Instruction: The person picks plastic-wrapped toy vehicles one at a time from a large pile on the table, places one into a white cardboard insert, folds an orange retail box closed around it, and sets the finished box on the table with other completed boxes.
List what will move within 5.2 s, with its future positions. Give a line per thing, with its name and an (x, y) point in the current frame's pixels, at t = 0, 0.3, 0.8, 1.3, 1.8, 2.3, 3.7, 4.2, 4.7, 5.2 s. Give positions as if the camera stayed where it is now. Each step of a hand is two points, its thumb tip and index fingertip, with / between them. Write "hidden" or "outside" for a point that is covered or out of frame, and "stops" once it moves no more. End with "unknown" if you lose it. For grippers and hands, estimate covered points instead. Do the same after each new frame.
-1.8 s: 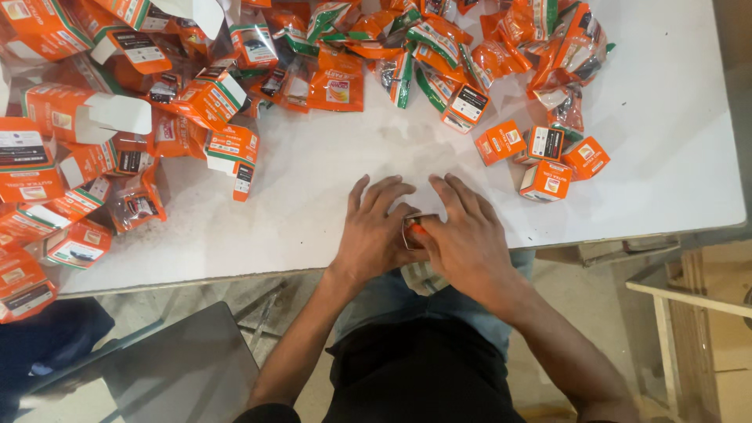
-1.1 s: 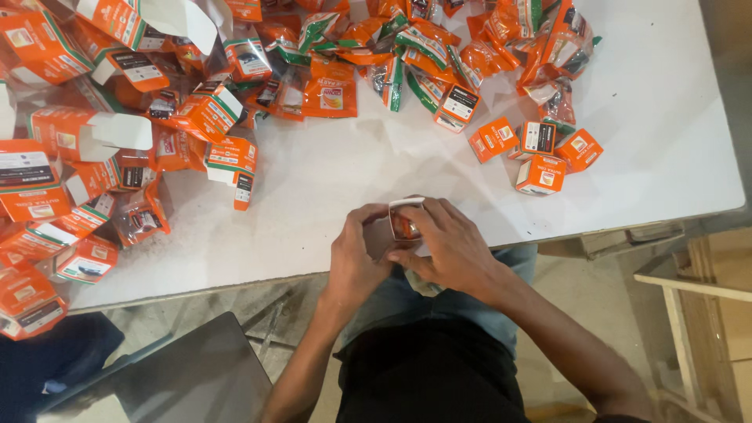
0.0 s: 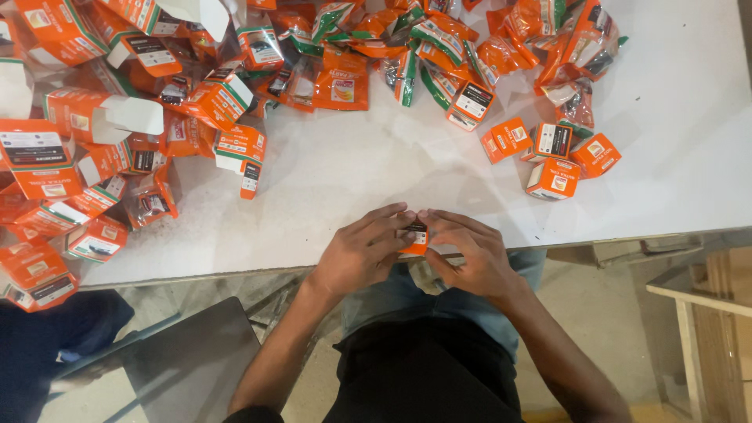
orange retail box: (412, 237) (411, 239) (412, 239) (414, 237) (479, 145) (547, 117) stops
orange retail box: hidden hidden hidden hidden hidden hidden outside (362, 183) (443, 217) (448, 219)
plastic-wrapped toy vehicle: hidden hidden hidden hidden hidden hidden (439, 30) (503, 54) (471, 211) (451, 224)
plastic-wrapped toy vehicle: (590, 41) (590, 41) (590, 41) (590, 41) (590, 41) outside outside stops
left hand: (396, 248)/(409, 238) (404, 258)/(412, 237) (404, 267)/(406, 245) (392, 253)/(404, 248) (465, 183)/(465, 112) (449, 107)/(453, 42) outside (379, 222)/(343, 161) (454, 240)/(438, 196) (450, 247)/(437, 202)
right hand: (425, 247)/(434, 239) (418, 251)/(421, 232) (420, 262)/(417, 243) (413, 262)/(413, 249) (472, 167)/(485, 123) (511, 15)/outside (426, 67)/(432, 4) (491, 63)/(524, 44) (478, 208)/(493, 209) (474, 246)/(454, 217)

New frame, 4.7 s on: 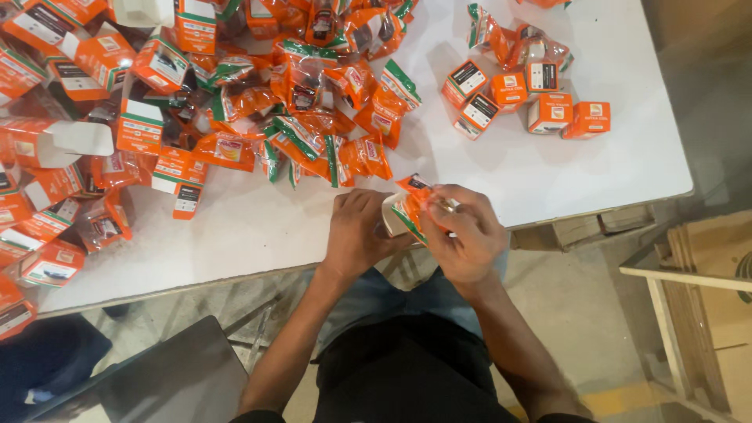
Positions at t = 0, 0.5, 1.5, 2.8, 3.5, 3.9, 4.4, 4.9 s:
orange retail box: (398, 217) (401, 218) (396, 221) (385, 215) (386, 213) (390, 216) (442, 130) (442, 130)
plastic-wrapped toy vehicle: (417, 208) (404, 222) (391, 223) hidden hidden hidden hidden hidden
plastic-wrapped toy vehicle: (365, 159) (365, 159) (365, 159) (365, 159) (365, 159) (365, 159) (396, 185) (421, 198)
left hand: (413, 239)/(393, 198) (411, 246)/(392, 203) (406, 242)/(378, 186) (375, 231)/(372, 220) (380, 230)/(380, 216) (375, 241)/(382, 227) (396, 209)/(385, 187) (176, 73)/(133, 38)
right hand: (425, 204)/(435, 204) (428, 241)/(405, 215) (383, 264)/(403, 214) (397, 230)/(402, 225) (396, 222)/(391, 213) (399, 234)/(399, 225) (391, 216)/(389, 171) (417, 197)/(415, 185)

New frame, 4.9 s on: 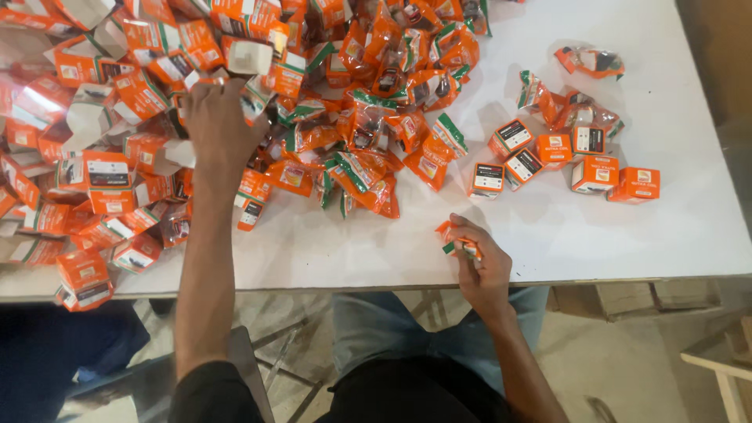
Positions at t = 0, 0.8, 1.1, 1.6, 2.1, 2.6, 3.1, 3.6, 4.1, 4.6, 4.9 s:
orange retail box: (211, 89) (440, 256) (439, 257) (431, 250) (427, 242) (425, 251) (424, 247) (428, 250) (481, 201) stops
orange retail box: hidden (333, 99) (333, 99) (333, 99) (333, 99) (333, 99) (333, 99) (333, 99) (333, 99) (337, 90) (362, 187)
plastic-wrapped toy vehicle: (461, 242) (441, 255) (433, 260) (426, 251) hidden hidden hidden hidden hidden hidden hidden
plastic-wrapped toy vehicle: (367, 186) (367, 186) (367, 186) (367, 186) (367, 186) (367, 186) (367, 186) (367, 186) (402, 197) (424, 194) (469, 205)
left hand: (265, 111)/(240, 83) (444, 285)/(431, 234) (440, 282)/(430, 237) (431, 276)/(421, 226) (428, 262)/(418, 234) (418, 264)/(416, 240) (416, 269)/(418, 249) (405, 266)/(419, 253) (388, 231)/(394, 221) (364, 100)/(324, 66) (390, 225)/(376, 189)
right hand: (457, 241)/(456, 229) (431, 268)/(448, 247) (437, 281)/(441, 265) (417, 282)/(424, 254) (431, 275)/(436, 241) (432, 263)/(445, 264) (433, 265)/(428, 247) (434, 275)/(436, 263) (397, 240)/(398, 207) (436, 196)/(448, 199) (504, 202)/(501, 203)

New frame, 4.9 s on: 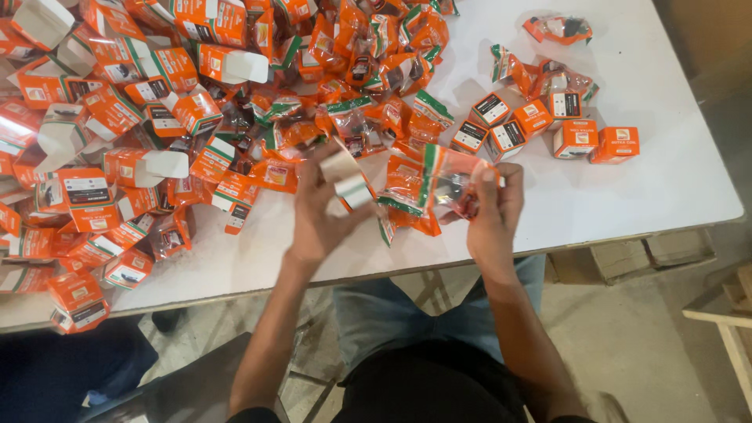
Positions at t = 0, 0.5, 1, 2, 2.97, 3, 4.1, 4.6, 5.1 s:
orange retail box: (347, 176) (410, 206) (417, 216) (432, 226) (427, 214) (428, 215) (424, 227) (423, 225) (435, 210)
plastic-wrapped toy vehicle: (456, 182) (512, 233) (436, 225) (434, 236) (430, 220) (431, 220) hidden hidden hidden
plastic-wrapped toy vehicle: (405, 220) (405, 220) (405, 220) (405, 220) (405, 220) (405, 220) (405, 220) (405, 220) (392, 179)
left hand: (380, 211)/(361, 177) (422, 224)/(412, 203) (433, 251)/(416, 189) (437, 261)/(440, 199) (419, 239)/(416, 215) (418, 239)/(419, 218) (419, 246)/(422, 231) (417, 247)/(417, 238) (387, 208)/(391, 183)
right hand: (489, 175)/(487, 177) (505, 251)/(531, 210) (437, 232)/(440, 215) (441, 242)/(446, 234) (429, 247)/(443, 203) (433, 243)/(446, 202) (437, 249)/(437, 229) (438, 243)/(433, 234) (443, 230)/(440, 217)

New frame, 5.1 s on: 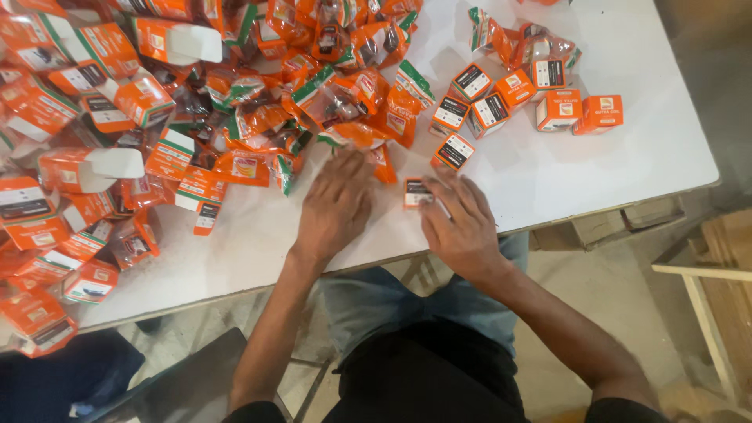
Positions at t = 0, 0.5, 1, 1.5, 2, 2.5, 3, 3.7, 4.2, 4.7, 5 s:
orange retail box: (418, 194) (416, 164) stops
orange retail box: (176, 41) (176, 41) (156, 28) (369, 209) (394, 222) (392, 216) (396, 219) (388, 209) (387, 203) (389, 217) (383, 220)
plastic-wrapped toy vehicle: (370, 162) (364, 197) (427, 166) (418, 227) (396, 221) (396, 221) (398, 228) hidden hidden hidden hidden
left hand: (367, 193)/(370, 167) (341, 217)/(341, 192) (185, 41)/(169, 46) (383, 243)/(375, 198) (407, 251)/(392, 184) (409, 248)/(385, 187) (397, 256)/(385, 206) (397, 240)/(394, 203) (387, 238)/(388, 206) (384, 228)/(375, 215) (386, 239)/(385, 221)
right hand: (427, 212)/(423, 200) (373, 204)/(365, 188) (436, 169)/(448, 155) (437, 244)/(446, 202) (425, 245)/(401, 223) (401, 227)/(400, 210) (388, 257)/(407, 215) (410, 236)/(405, 216) (403, 235)/(396, 210) (405, 229)/(406, 219) (403, 230)/(393, 210)

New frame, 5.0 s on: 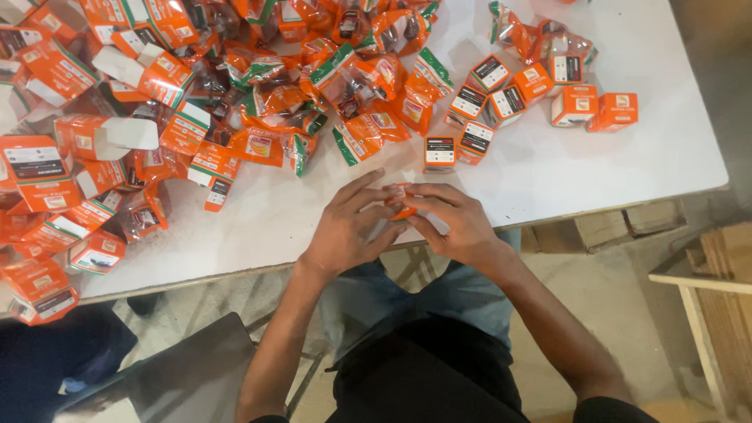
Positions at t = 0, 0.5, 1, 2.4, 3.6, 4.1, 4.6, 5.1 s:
orange retail box: (398, 202) (396, 203) (406, 154) (410, 130) stops
orange retail box: hidden hidden hidden (262, 58) (252, 148) (368, 189) (402, 202) (396, 199)
orange retail box: hidden hidden hidden (286, 20) (334, 121) (318, 119) stops
plastic-wrapped toy vehicle: (369, 132) (369, 132) (369, 129) (375, 206) (365, 175) (420, 165) (398, 202) (392, 193)
left hand: (396, 227)/(396, 208) (396, 239)/(393, 228) (361, 179)/(366, 151) (288, 77)/(263, 27) (268, 170)/(242, 116) (361, 219)/(347, 173) (394, 229)/(385, 181) (394, 230)/(380, 185)
right hand: (413, 219)/(404, 198) (414, 228)/(406, 214) (423, 189)/(417, 162) (383, 203)/(366, 173) (359, 142)/(374, 116) (432, 164)/(436, 142) (409, 226)/(402, 194) (393, 197)/(404, 188)

